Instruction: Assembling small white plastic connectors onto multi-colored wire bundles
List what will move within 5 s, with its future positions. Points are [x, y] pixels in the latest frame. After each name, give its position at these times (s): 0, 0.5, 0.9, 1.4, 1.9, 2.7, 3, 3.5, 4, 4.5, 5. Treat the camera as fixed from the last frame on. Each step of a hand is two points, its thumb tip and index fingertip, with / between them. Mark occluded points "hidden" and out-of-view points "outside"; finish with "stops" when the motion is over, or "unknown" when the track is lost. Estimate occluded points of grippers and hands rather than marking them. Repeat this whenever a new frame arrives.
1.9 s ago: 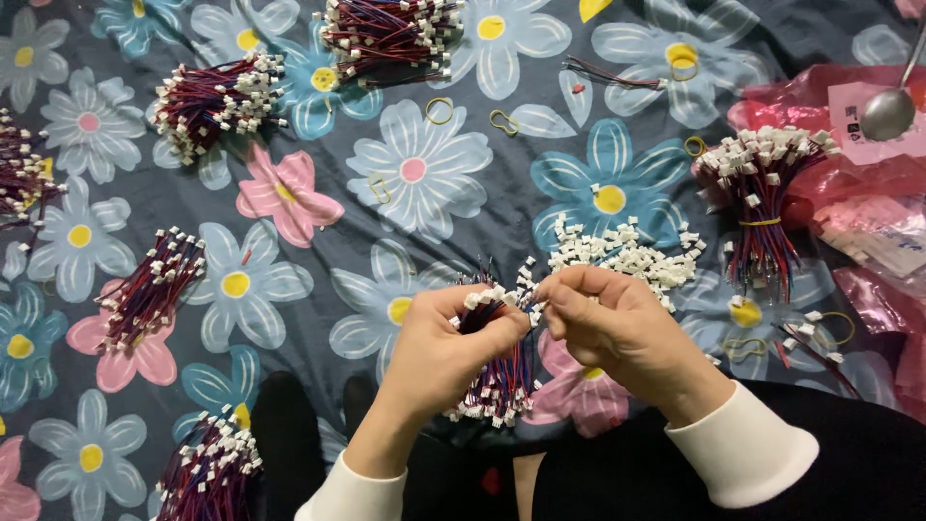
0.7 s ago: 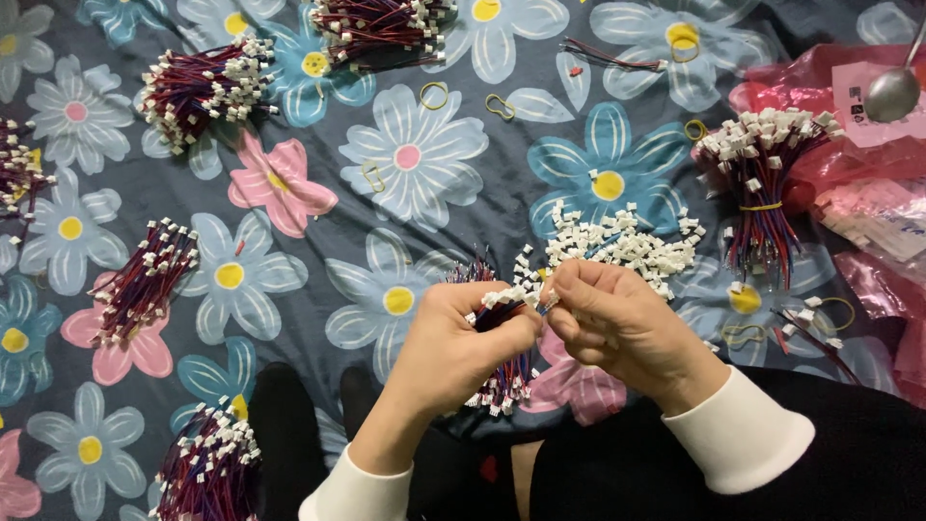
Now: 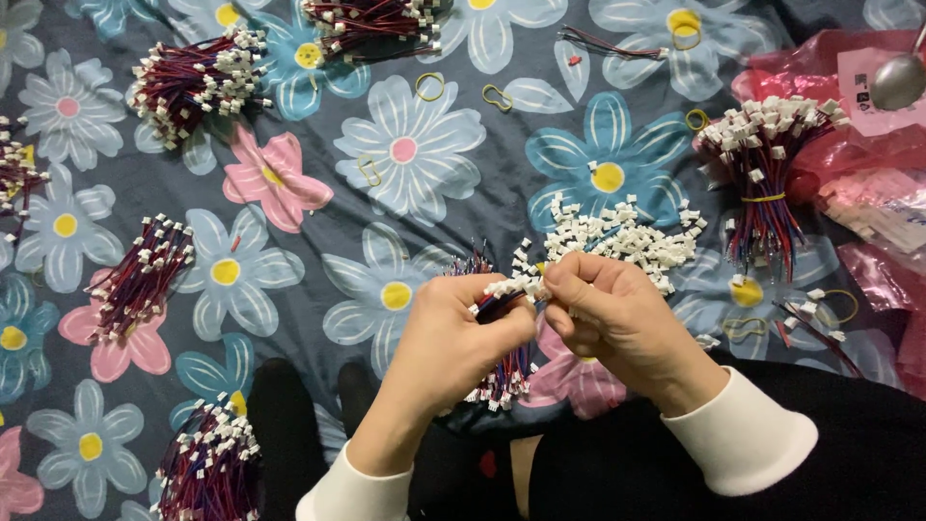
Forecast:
small bunch of wires with white connectors: [499, 300] [499, 290] [477, 287] [478, 282] [478, 280] [358, 245] [333, 261] [409, 283] [418, 276] [428, 275] [460, 288]
single red and blue wire lead: [535, 304] [495, 357] [497, 336] [503, 344] [510, 334] hidden hidden hidden hidden hidden hidden
left hand: [523, 313]/[520, 331] [541, 301]/[533, 317] [537, 301]/[532, 307] [517, 303]/[517, 305] [525, 302]/[512, 305] [397, 240]/[399, 236] [361, 248]/[363, 258] [449, 311]/[436, 322] [459, 291]/[450, 308] [480, 288]/[473, 307] [508, 304]/[499, 316]
right hand: [549, 269]/[549, 296] [540, 268]/[541, 292] [544, 262]/[545, 289] [547, 262]/[547, 289] [541, 268]/[541, 295] [545, 256]/[533, 260] [544, 254]/[530, 260] [489, 333]/[486, 346] [500, 340]/[502, 356] [500, 349]/[498, 368] [509, 332]/[499, 335]

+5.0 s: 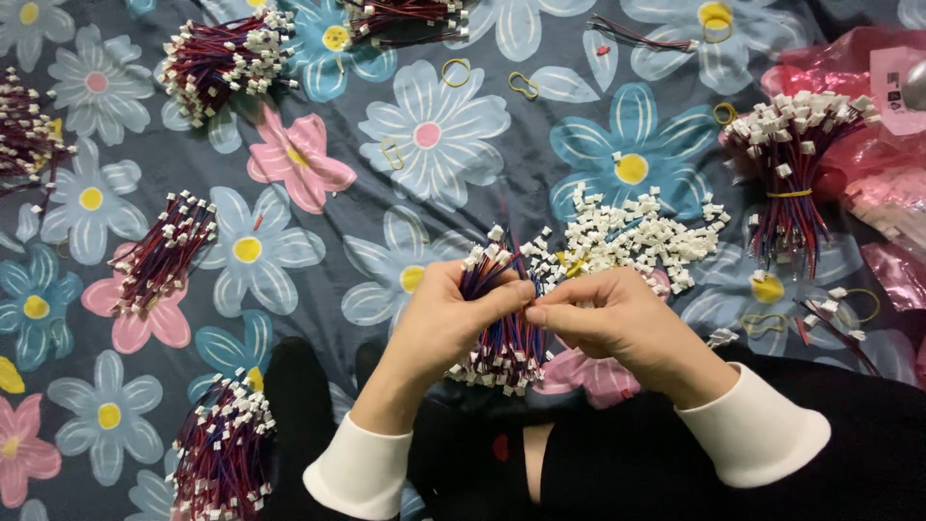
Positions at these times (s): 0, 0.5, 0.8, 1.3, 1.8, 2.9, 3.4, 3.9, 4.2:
small bunch of wires with white connectors: [485, 271] [434, 246] [480, 266] [508, 280] [507, 277] [507, 276] [500, 267] [501, 270] [496, 274]
single red and blue wire lead: [527, 297] [502, 294] [539, 284] [548, 288] [544, 288] [543, 292] [538, 307] [542, 285] [542, 285]
handful of white plastic connectors: hidden hidden hidden [622, 318] [622, 325] hidden hidden [599, 280] [607, 281]
left hand: [532, 287]/[522, 300] [493, 241]/[493, 269] [530, 281]/[518, 301] [548, 302]/[540, 315] [548, 308]/[541, 315] [543, 310]/[536, 314] [538, 300]/[536, 308] [537, 284]/[534, 298] [528, 283]/[517, 298]
right hand: [532, 315]/[521, 319] [521, 343]/[505, 352] [565, 267]/[546, 270] [570, 271]/[552, 274] [569, 285]/[556, 269] [563, 287]/[554, 273] [555, 289]/[547, 273] [557, 280]/[551, 269] [562, 277]/[555, 264]

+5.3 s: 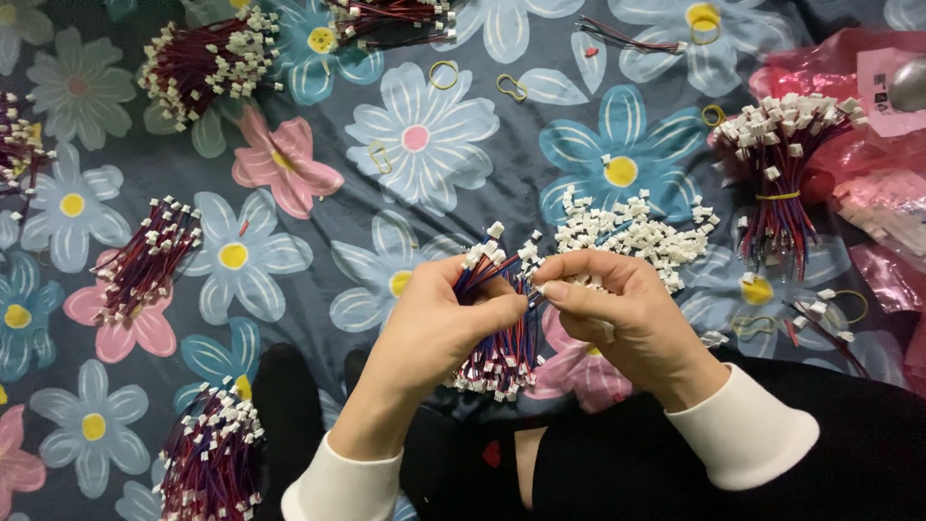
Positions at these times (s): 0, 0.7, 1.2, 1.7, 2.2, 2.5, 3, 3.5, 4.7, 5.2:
small bunch of wires with white connectors: [482, 272] [434, 280] [440, 270] [473, 289] [476, 276] [440, 257] [472, 275] [492, 282] [491, 278] [487, 273]
single red and blue wire lead: hidden hidden hidden [505, 270] [507, 266] [499, 267] [528, 275] [536, 282] [532, 284] [535, 292]
left hand: [524, 307]/[511, 301] [434, 299]/[440, 300] [476, 288]/[464, 311] [523, 307]/[520, 312] [520, 302]/[510, 305] [493, 260]/[485, 271] [524, 284]/[510, 300] [530, 300]/[533, 301] [539, 299]/[530, 302] [531, 298]/[522, 299]
right hand: [549, 292]/[540, 277] [548, 265]/[529, 273] [493, 359]/[488, 353] [520, 334]/[508, 333] [519, 313]/[516, 318] [510, 323]/[509, 330] [560, 264]/[537, 259] [556, 268]/[542, 271] [559, 251]/[556, 269] [571, 260]/[547, 252]

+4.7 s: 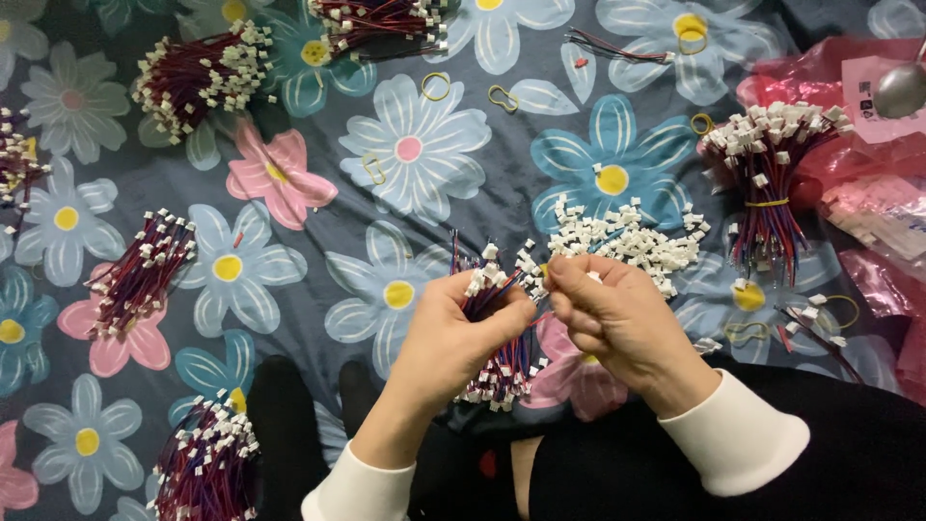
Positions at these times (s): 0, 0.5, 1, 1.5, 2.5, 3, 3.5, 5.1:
small bunch of wires with white connectors: [485, 289] [481, 285] [484, 284] [485, 287] [242, 248] hidden hidden [480, 284]
single red and blue wire lead: [525, 295] [528, 303] [530, 299] [530, 298] [499, 308] [498, 301] [500, 299] [528, 280]
handful of white plastic connectors: hidden [586, 308] [594, 317] [595, 323] [614, 311] [613, 306] [613, 305] [598, 291]
left hand: [532, 310]/[524, 314] [524, 309]/[516, 310] [530, 311]/[519, 309] [528, 307]/[519, 309] [296, 238]/[308, 252] unknown
right hand: [552, 262]/[550, 280] [564, 270]/[541, 262] [551, 278]/[524, 264] [552, 279]/[535, 285] [564, 268]/[554, 270] stops

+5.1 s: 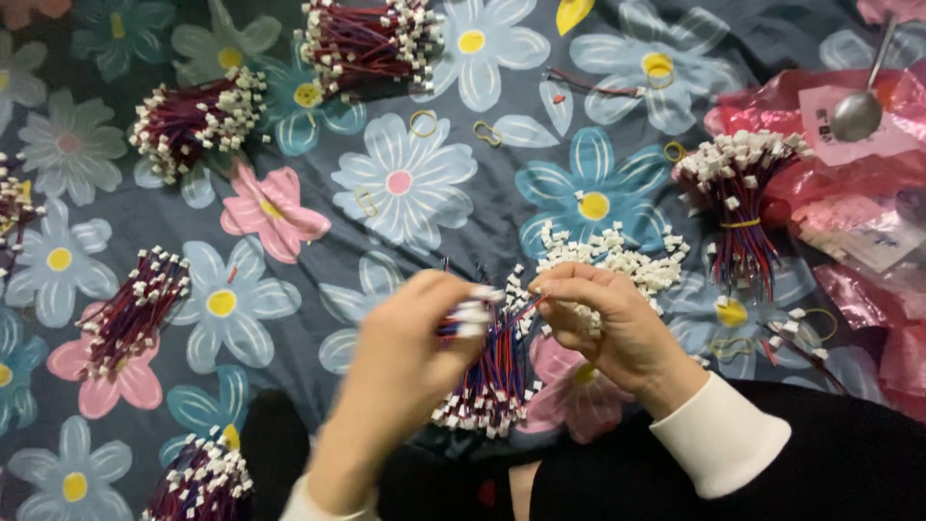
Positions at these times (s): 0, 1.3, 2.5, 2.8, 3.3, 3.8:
small bunch of wires with white connectors: [466, 316] [468, 299] [459, 325] [444, 308] [439, 332] [438, 424]
handful of white plastic connectors: [582, 317] [576, 335] hidden hidden hidden hidden
left hand: [482, 324]/[493, 301] [518, 337]/[503, 336] [470, 342]/[458, 338] [452, 325]/[445, 320] [447, 344]/[441, 334] [463, 444]/[469, 402]
right hand: [544, 289]/[539, 291] [530, 307]/[520, 310] [492, 363]/[488, 372] [490, 348]/[489, 362] [505, 373]/[494, 377] [488, 423]/[485, 438]

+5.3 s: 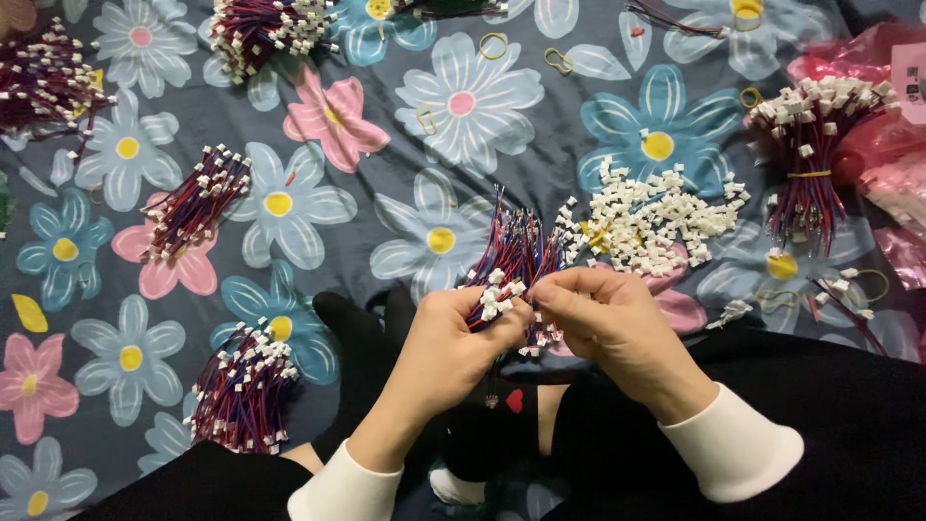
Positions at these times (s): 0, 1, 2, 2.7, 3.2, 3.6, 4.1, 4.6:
small bunch of wires with white connectors: [492, 304] [467, 302] [487, 309] [479, 305] [480, 301] [479, 309] [467, 296] [479, 299]
single red and blue wire lead: [524, 311] [467, 378] [471, 389] [458, 395] [470, 391] [484, 358] [465, 370] [521, 307]
handful of white plastic connectors: hidden [578, 330] hidden [581, 311] [578, 314] [589, 303] stops
left hand: [529, 309]/[518, 338] [514, 315]/[508, 337] [535, 333]/[525, 350] [517, 330]/[509, 344] [524, 326]/[516, 340] [528, 324]/[517, 348] [521, 310]/[516, 313] [515, 300]/[508, 324]
right hand: [545, 293]/[534, 296] [546, 309]/[524, 286] [543, 290]/[526, 302] [539, 303]/[523, 294] [529, 313]/[524, 300] [544, 301]/[539, 288] stops

